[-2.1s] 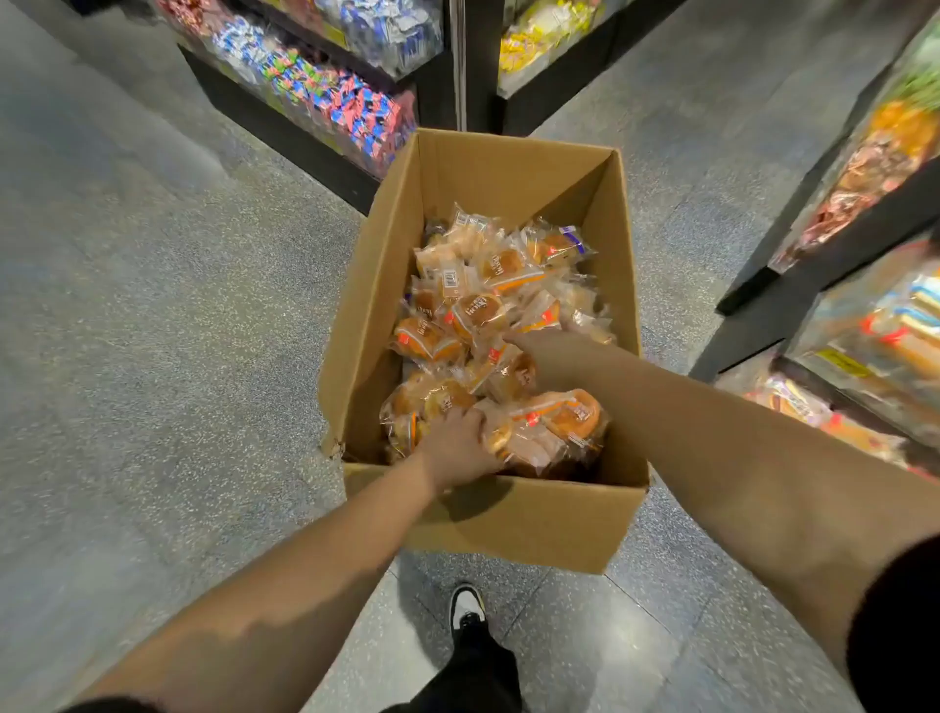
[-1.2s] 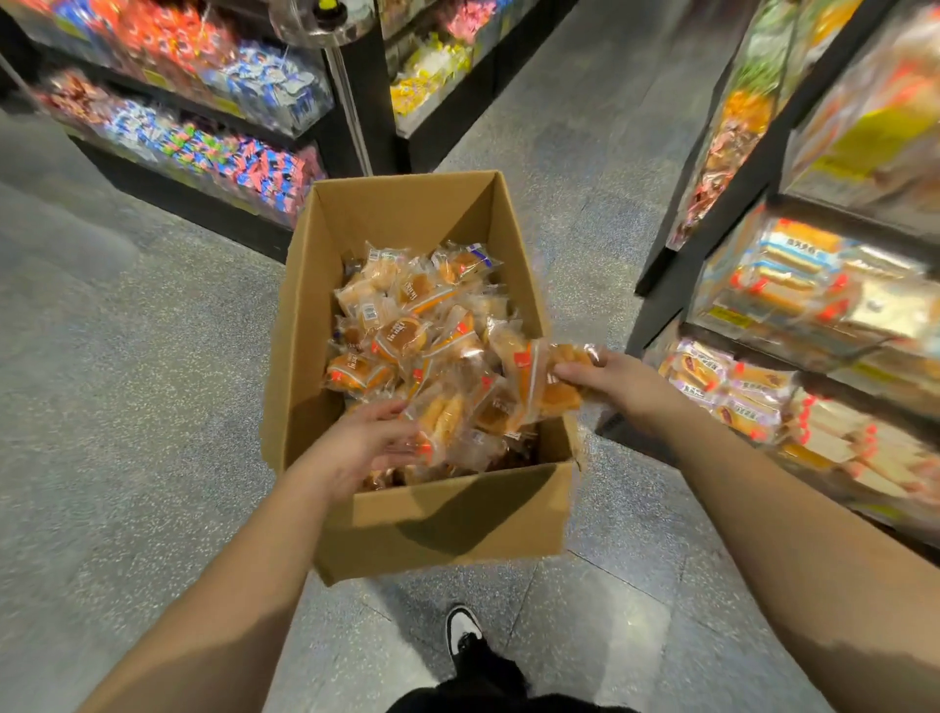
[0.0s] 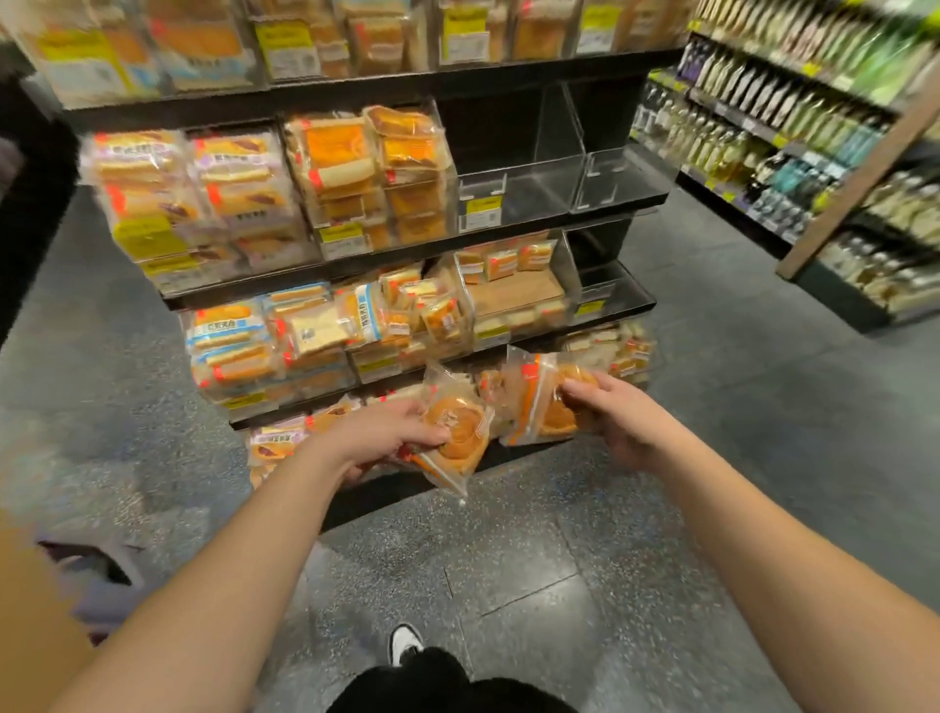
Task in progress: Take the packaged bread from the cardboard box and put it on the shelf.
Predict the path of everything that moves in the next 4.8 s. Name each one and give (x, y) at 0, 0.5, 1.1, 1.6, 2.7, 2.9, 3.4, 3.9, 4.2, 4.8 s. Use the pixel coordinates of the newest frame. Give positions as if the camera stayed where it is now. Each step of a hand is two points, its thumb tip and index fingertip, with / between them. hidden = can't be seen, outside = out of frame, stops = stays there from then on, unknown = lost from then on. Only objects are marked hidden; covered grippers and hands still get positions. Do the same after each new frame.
packaged round bread: (452, 431) (506, 309) (519, 262) (518, 257) (494, 259) (486, 260) stops
packaged round bread: (545, 398) (546, 283) (539, 232) (545, 246) (519, 262) stops
left hand: (464, 434)/(452, 416) (500, 311)/(500, 291) (512, 263)/(515, 252) (517, 261)/(509, 254) (479, 268)/(483, 251) (494, 277)/(488, 275) (491, 272)/(481, 282) (492, 271)/(476, 278) (493, 270)/(481, 286) (494, 267)/(490, 271)
right hand: (558, 387)/(546, 385) (538, 273)/(535, 284) (535, 238)/(540, 226) (546, 247)/(537, 240) (528, 268)/(525, 251) (527, 264)/(535, 255) (517, 272)/(526, 267) (508, 273)/(523, 269) (514, 272)/(523, 276) (526, 275)/(525, 272)

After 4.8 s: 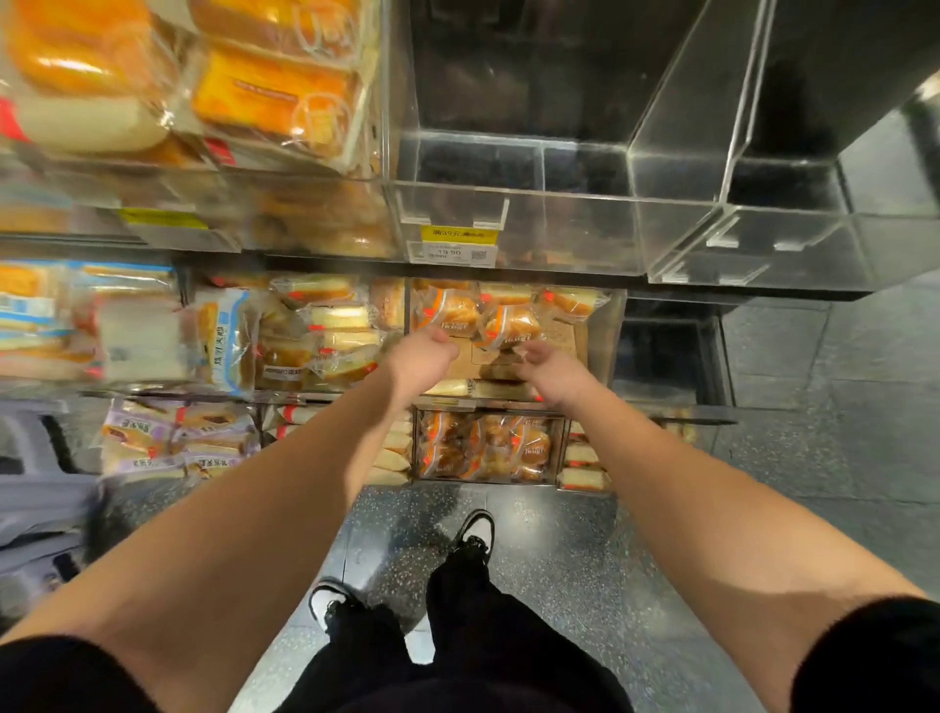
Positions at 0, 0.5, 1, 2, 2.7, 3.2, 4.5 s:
packaged round bread: hidden hidden hidden outside outside outside (122, 610)
left hand: (449, 345)/(449, 339) (123, 453)/(146, 438) outside outside outside outside outside/(68, 639)
right hand: (509, 367)/(523, 343) (253, 421)/(280, 379) outside outside outside outside (142, 670)/(219, 545)

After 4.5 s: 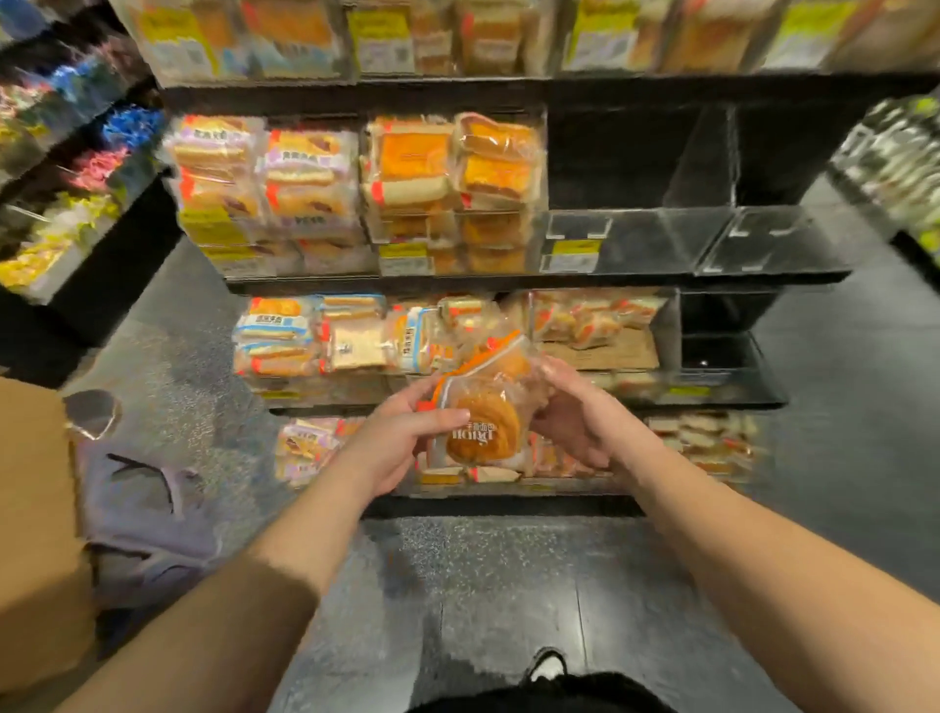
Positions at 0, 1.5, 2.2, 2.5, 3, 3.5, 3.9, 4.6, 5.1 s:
packaged round bread: (479, 422) (585, 321) (578, 332) (578, 333) (575, 336) (574, 339) (576, 336) (572, 346) (572, 346)
packaged round bread: (499, 360) (627, 342) (610, 346) (611, 346) (603, 346) (600, 346) (603, 343) (627, 346) (627, 346)
left hand: (475, 432)/(465, 384) (594, 323)/(573, 308) (562, 343)/(560, 323) (553, 335)/(561, 322) (558, 347)/(556, 318) (563, 342)/(554, 319) (556, 346)/(555, 319) (559, 342)/(545, 328) (345, 475)/(319, 461)
right hand: (527, 368)/(512, 366) (639, 350)/(635, 330) (626, 350)/(620, 330) (632, 345)/(624, 326) (619, 346)/(614, 328) (619, 346)/(611, 328) (618, 342)/(615, 319) (633, 341)/(637, 315) (424, 423)/(423, 401)

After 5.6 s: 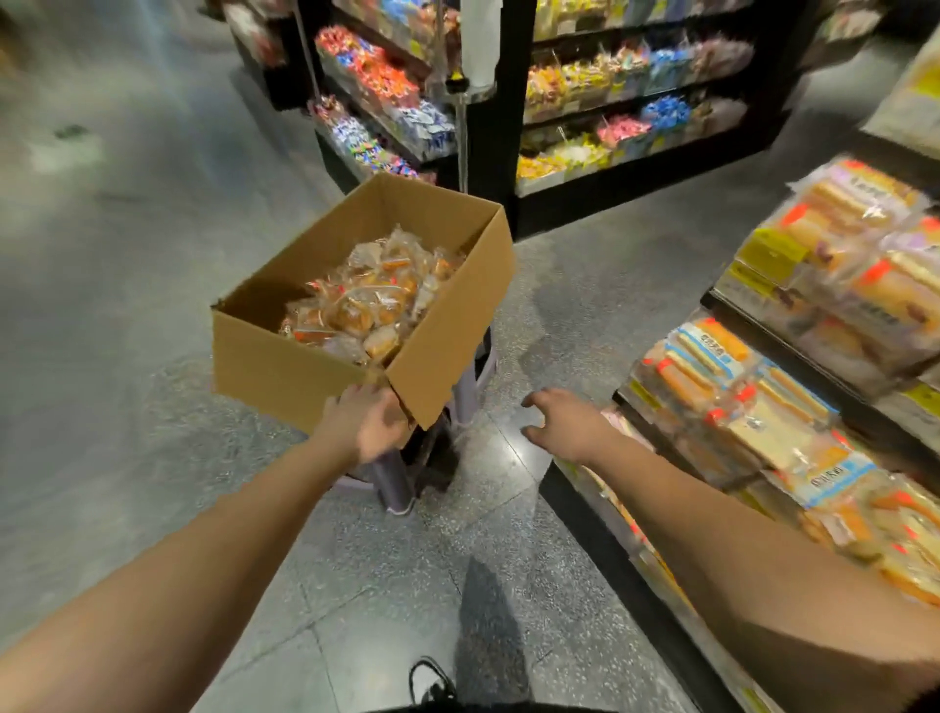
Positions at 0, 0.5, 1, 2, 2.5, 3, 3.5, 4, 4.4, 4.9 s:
packaged round bread: hidden hidden hidden (349, 296) (378, 303) (572, 422) outside outside outside outside
packaged round bread: hidden hidden (380, 281) (385, 274) (460, 312) (663, 495) outside outside outside outside
left hand: (403, 416)/(393, 403) (339, 352)/(337, 350) (343, 288)/(359, 273) (338, 303)/(334, 287) (374, 294)/(365, 275) (570, 421)/(569, 389) outside outside outside outside
right hand: (520, 425)/(525, 399) (443, 341)/(446, 329) (398, 282)/(406, 290) (376, 282)/(397, 282) (449, 316)/(467, 317) (652, 496)/(673, 499) outside outside outside outside

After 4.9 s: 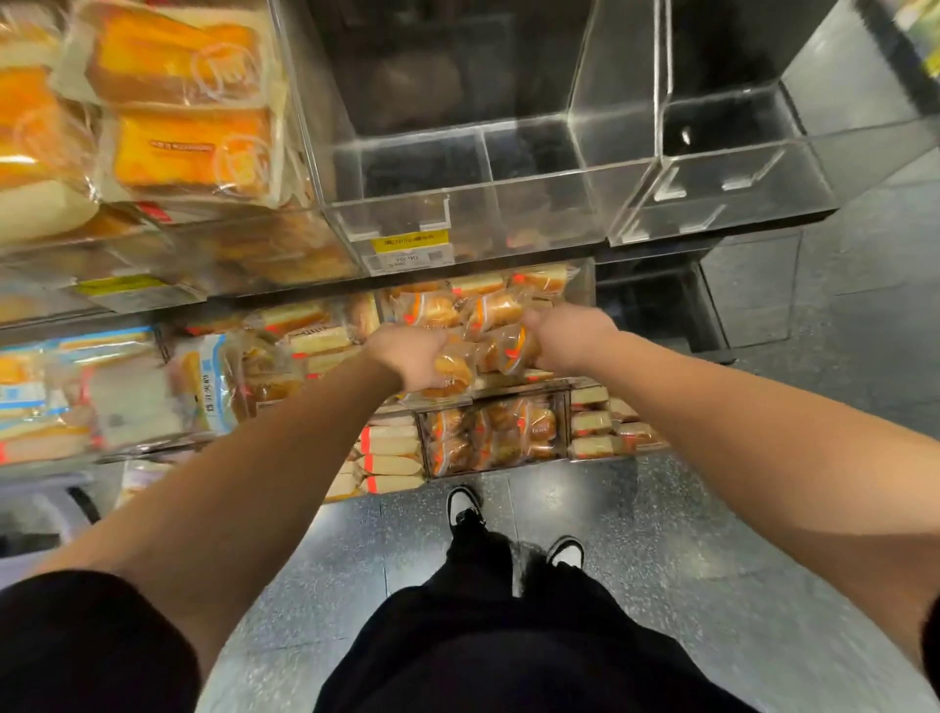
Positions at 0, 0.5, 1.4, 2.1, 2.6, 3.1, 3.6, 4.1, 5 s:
packaged round bread: (508, 350) (511, 361) (499, 367) (504, 367) (505, 367) (504, 370) (504, 370) (504, 370) hidden
left hand: (449, 372)/(440, 341) (453, 375)/(443, 349) (465, 380)/(438, 322) (448, 386)/(435, 317) (447, 382)/(433, 317) (444, 388)/(435, 320) (391, 441)/(368, 414) outside outside
right hand: (543, 352)/(526, 319) (538, 366)/(516, 329) (520, 378)/(510, 346) (517, 380)/(518, 351) (528, 315)/(548, 311) (517, 306)/(525, 333) (515, 393)/(525, 370) outside/(154, 689) outside

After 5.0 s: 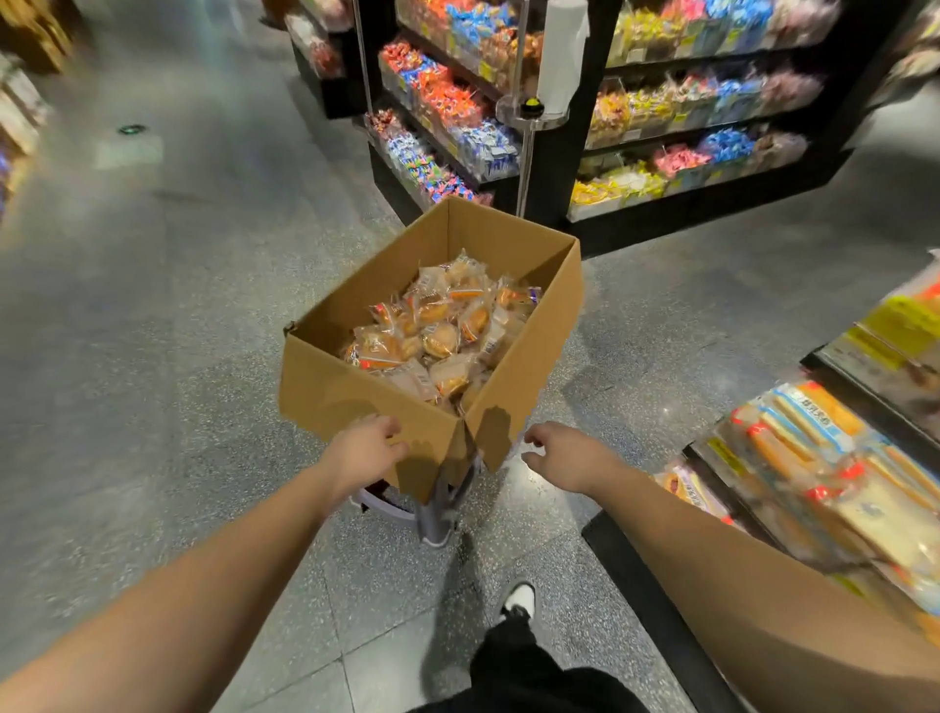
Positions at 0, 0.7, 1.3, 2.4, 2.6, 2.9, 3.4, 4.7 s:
pair of packaged round breads: hidden (387, 326) (387, 337) (428, 296) (428, 298) (433, 304) (546, 348) outside
packaged round bread: hidden (466, 271) (462, 279) (464, 283) (469, 287) (486, 292) (617, 354) outside
left hand: (406, 443)/(399, 427) (394, 327)/(356, 331) (395, 337)/(381, 348) (427, 281)/(425, 295) (420, 286)/(427, 299) (423, 286)/(430, 307) (533, 313)/(558, 346) outside
right hand: (526, 449)/(528, 436) (475, 286)/(485, 277) (460, 276)/(487, 268) (457, 285)/(477, 282) (468, 286)/(481, 282) (485, 298)/(494, 286) (612, 372)/(622, 355) outside

